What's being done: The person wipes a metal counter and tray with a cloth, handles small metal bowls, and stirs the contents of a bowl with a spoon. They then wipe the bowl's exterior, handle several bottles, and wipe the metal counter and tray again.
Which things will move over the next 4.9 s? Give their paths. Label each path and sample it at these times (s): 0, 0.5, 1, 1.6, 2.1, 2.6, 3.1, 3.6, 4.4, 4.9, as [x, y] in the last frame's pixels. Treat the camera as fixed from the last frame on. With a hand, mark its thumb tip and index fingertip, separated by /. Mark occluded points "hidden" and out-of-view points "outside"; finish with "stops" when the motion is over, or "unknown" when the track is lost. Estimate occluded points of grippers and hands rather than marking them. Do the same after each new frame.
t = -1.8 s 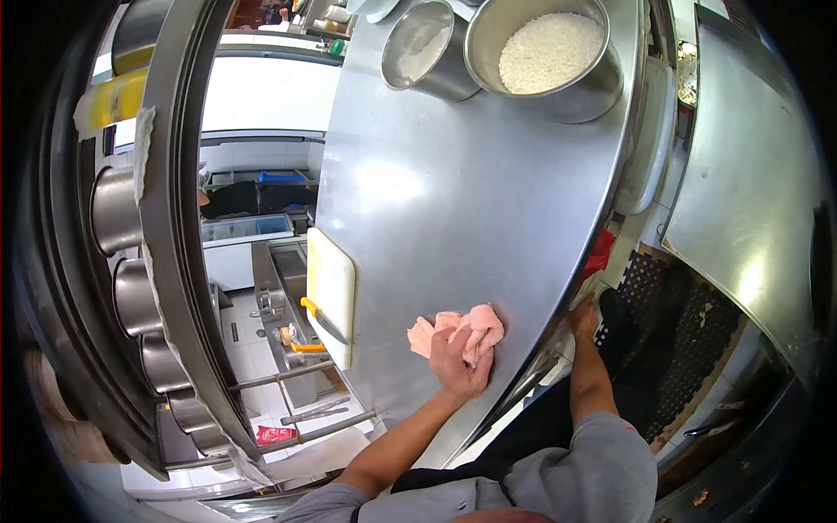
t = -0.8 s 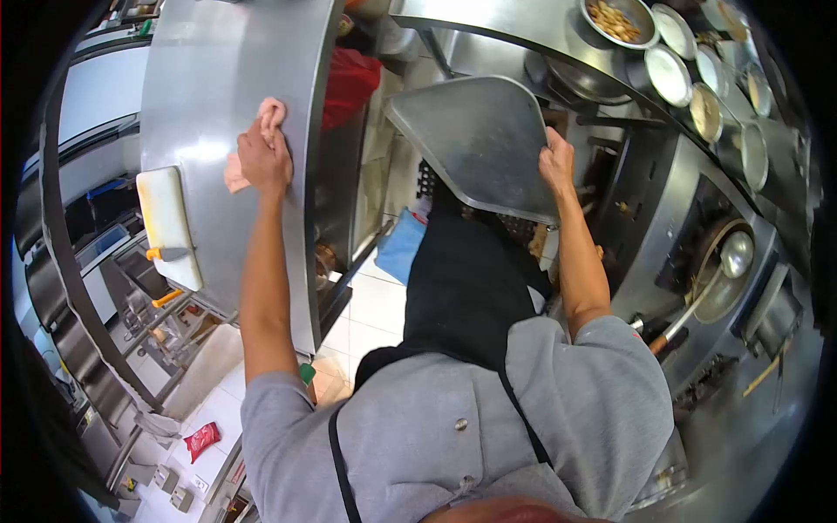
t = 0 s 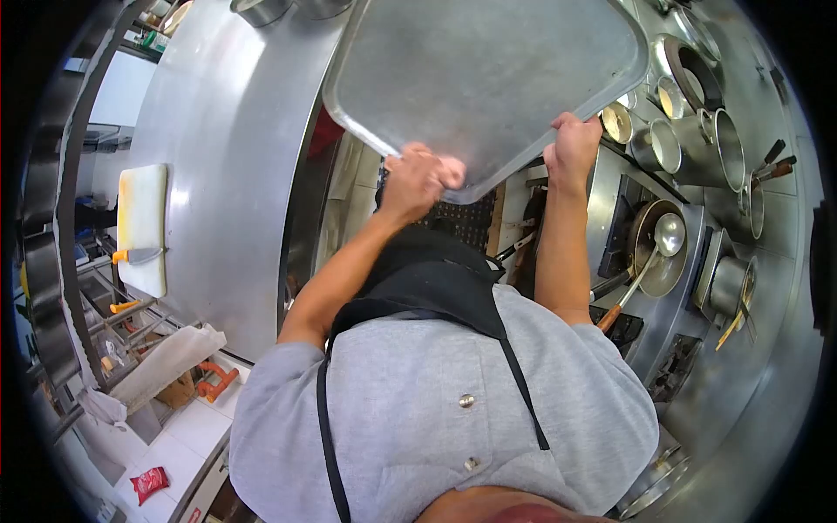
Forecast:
pink cloth: [432, 167] [466, 176] [359, 179] [244, 194] [244, 194] [244, 194] [244, 194] [244, 132] [244, 154] [231, 163]
large metal tray: [477, 72] [486, 81] [493, 94] [354, 25] outside outside stops
metal container of white granules: [581, 98] [581, 98] [581, 98] [581, 98] [581, 98] [581, 98] [581, 98] [581, 98] [505, 50] [290, 61]
left hand: [441, 173]/[440, 157] [472, 196]/[483, 188] [363, 174]/[360, 172] [208, 80]/[229, 74] [204, 18]/[213, 17] [222, 13]/[230, 16] [212, 62]/[207, 65] [252, 106]/[247, 122] [241, 125]/[236, 135] [225, 143]/[230, 148]
right hand: [557, 111]/[565, 91] [556, 110]/[565, 84] [571, 109]/[588, 86] [469, 11]/[475, 2] outside outside outside [580, 111]/[578, 114] [528, 68]/[528, 76] [312, 40]/[319, 45]

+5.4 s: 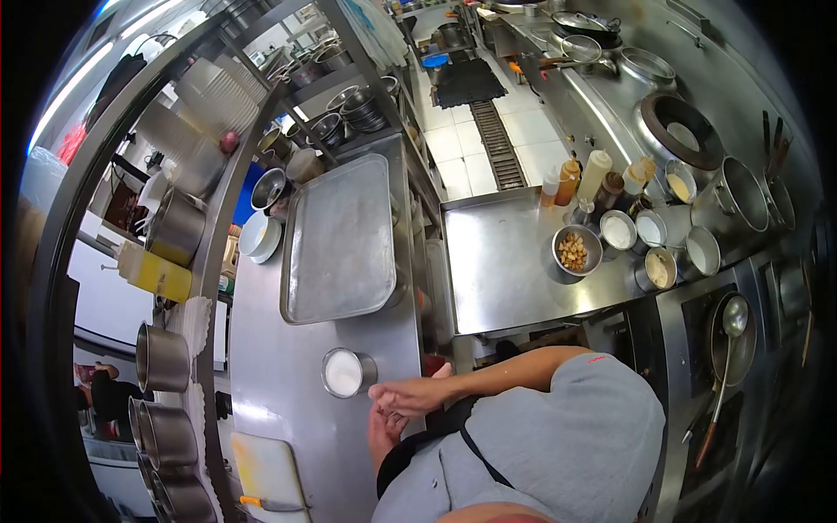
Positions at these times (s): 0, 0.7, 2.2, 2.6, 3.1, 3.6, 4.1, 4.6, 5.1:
pink cloth: [391, 411] [410, 358] [375, 370] [376, 366] [378, 369] [387, 369] [383, 364] [383, 365] [371, 351]
metal container of white granules: [347, 373] [347, 373] [350, 384] [344, 385] [349, 386] [358, 386] [359, 383] [355, 374] [349, 373]
left hand: [368, 409]/[378, 400] [343, 394]/[347, 393] [402, 392]/[405, 394] [321, 360]/[323, 358] [325, 364]/[328, 363] [330, 380]/[332, 379] [332, 365]/[335, 365] [332, 382]/[336, 383] [323, 361]/[328, 366]
right hand: [386, 403]/[375, 402] [390, 344]/[389, 340] [357, 361]/[363, 355] [332, 354]/[334, 350] [342, 361]/[343, 355] [355, 355]/[355, 350] [350, 356]/[350, 350] [356, 344]/[356, 336] [340, 340]/[345, 345]

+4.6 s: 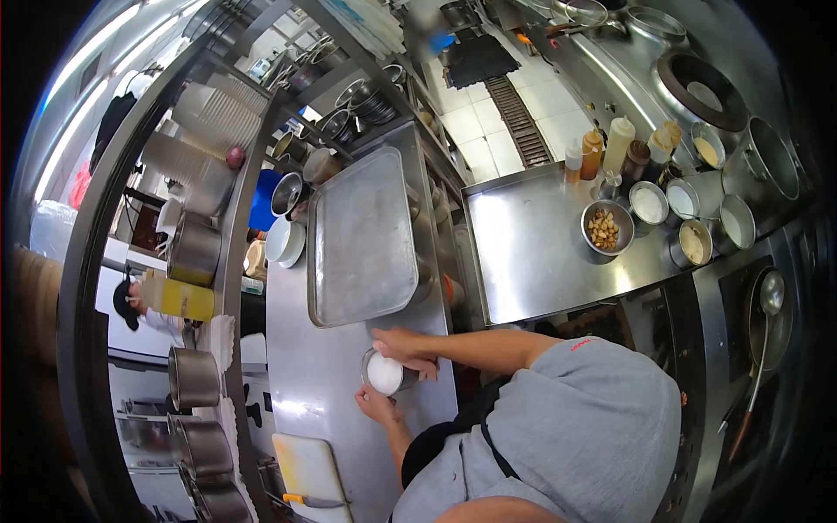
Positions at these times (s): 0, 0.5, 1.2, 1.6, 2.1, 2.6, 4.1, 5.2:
pink cloth: [413, 362] [400, 350] [406, 351] [411, 386] [438, 385] [409, 357] [484, 366] [528, 349]
metal container of white granules: [386, 373] [379, 372] [380, 375] [377, 369] [376, 370] [378, 368] [310, 298] [320, 303]
left hand: [365, 381]/[369, 382] [355, 362]/[360, 366] [358, 360]/[364, 360] [363, 383]/[367, 384] [349, 398]/[355, 399] [356, 358]/[358, 358] [296, 317]/[301, 314] [293, 322]/[293, 330]
right hand: [384, 344]/[384, 336] [368, 340]/[374, 345] [366, 349]/[367, 343] [391, 371]/[401, 353] [413, 371]/[419, 365] [375, 339]/[365, 339] [469, 354]/[474, 359] [520, 331]/[520, 342]

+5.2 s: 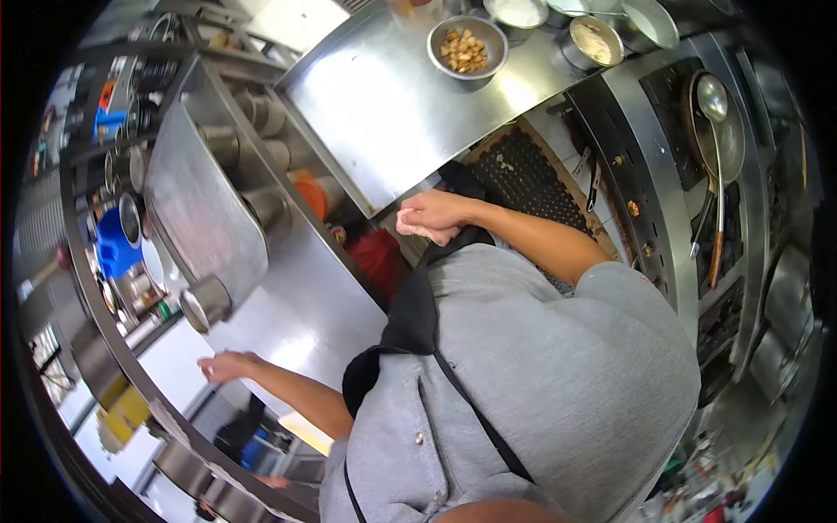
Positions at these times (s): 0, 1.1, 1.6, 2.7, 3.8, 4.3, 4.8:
pink cloth: [425, 228] [581, 133] [578, 121] [318, 322] [344, 322] [325, 314] [324, 314]
metal container of white powder: [515, 12] [511, 12] outside [326, 347] [328, 350] [322, 340] [318, 342]
left hand: [199, 347]/[208, 349] [490, 5]/[476, 12] [486, 8]/[484, 19] [304, 354]/[309, 354] [351, 355]/[353, 351] [298, 348]/[299, 342] [296, 353]/[293, 347]
right hand: [405, 213]/[413, 222] [576, 113]/[576, 119] [569, 102]/[569, 105] [287, 339]/[284, 329] [311, 334]/[302, 320] [300, 338]/[291, 333] [293, 335]/[283, 331]

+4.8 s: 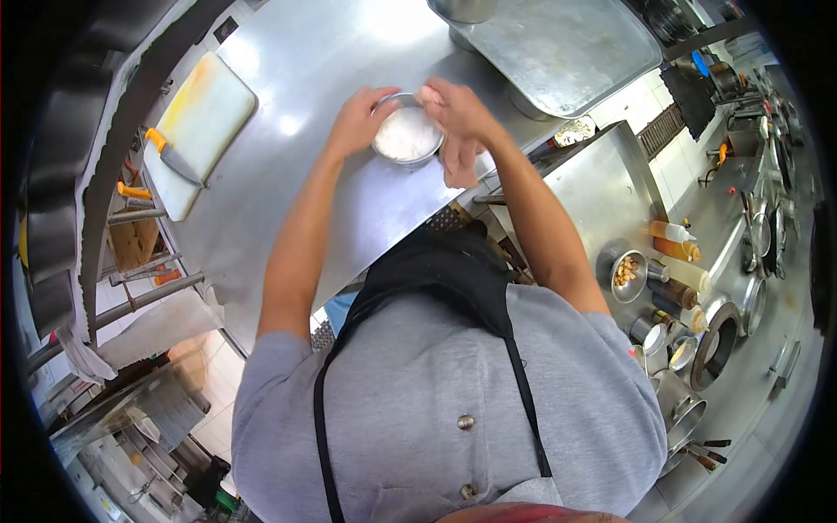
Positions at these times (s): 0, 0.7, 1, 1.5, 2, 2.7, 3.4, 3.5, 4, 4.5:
pink cloth: [456, 150] [457, 152] [457, 154] [469, 145] [473, 186] [472, 144] [474, 149] [468, 141] [482, 169] [525, 223]
metal container of white powder: [407, 131] [413, 139] [422, 138] [421, 130] [429, 132] [424, 133] [427, 139] [424, 141] [431, 127] [456, 109]
left hand: [391, 98]/[392, 91] [405, 97]/[405, 92] [402, 104]/[400, 101] [405, 91]/[409, 87] [396, 140]/[392, 145] [437, 98]/[436, 97] [402, 125]/[401, 131] [408, 102]/[406, 105] [411, 115]/[409, 123] [424, 101]/[424, 105]
right hand: [426, 103]/[426, 87] [432, 112]/[435, 100] [448, 125]/[458, 121] [432, 92]/[435, 83] [477, 153]/[478, 157] [470, 94]/[448, 88] [473, 89]/[449, 87] [456, 89]/[433, 92] [486, 169]/[490, 148] [540, 212]/[528, 200]

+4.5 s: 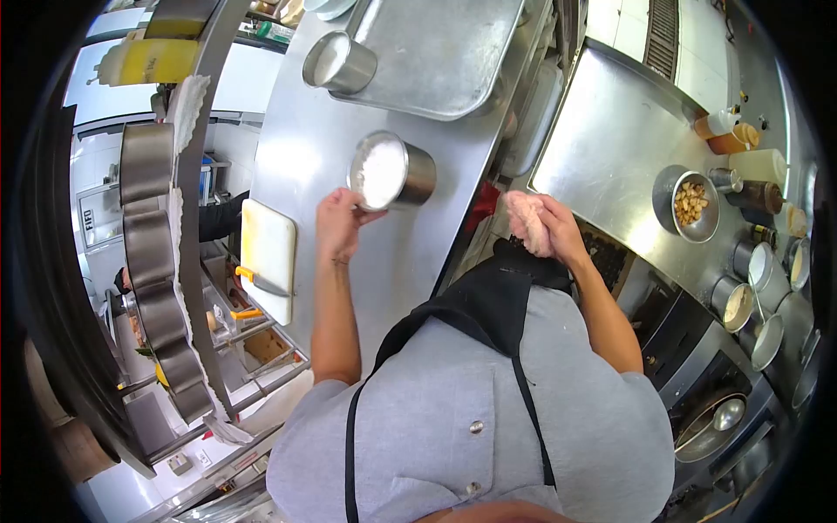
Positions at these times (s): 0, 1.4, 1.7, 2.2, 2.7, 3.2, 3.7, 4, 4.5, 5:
pink cloth: [527, 221] [575, 232] [624, 282] [631, 330] [618, 277] [479, 215] [390, 189] [472, 243] [415, 185] [434, 194]
metal container of white powder: [391, 171] [393, 71] stops
metal container of beige powder: [734, 303] [734, 303] [734, 303] [730, 300] [614, 192] [407, 229] [395, 225] [404, 229] [394, 210] [400, 223]
left hand: [359, 187]/[363, 189] [351, 80]/[345, 79] [699, 221]/[697, 214] [731, 286]/[726, 282] [598, 193]/[598, 199] [383, 222]/[380, 230] [368, 211]/[367, 216] [380, 226]/[381, 235] [377, 208]/[385, 218] [382, 203]/[374, 217]
right hand: [535, 203]/[520, 196] [591, 217]/[583, 208] [648, 278]/[641, 264] [648, 340]/[653, 326] [642, 264]/[631, 252] [461, 176]/[451, 176] [384, 199]/[389, 191] [417, 194]/[422, 183] [401, 184]/[411, 175] [373, 198]/[375, 188]

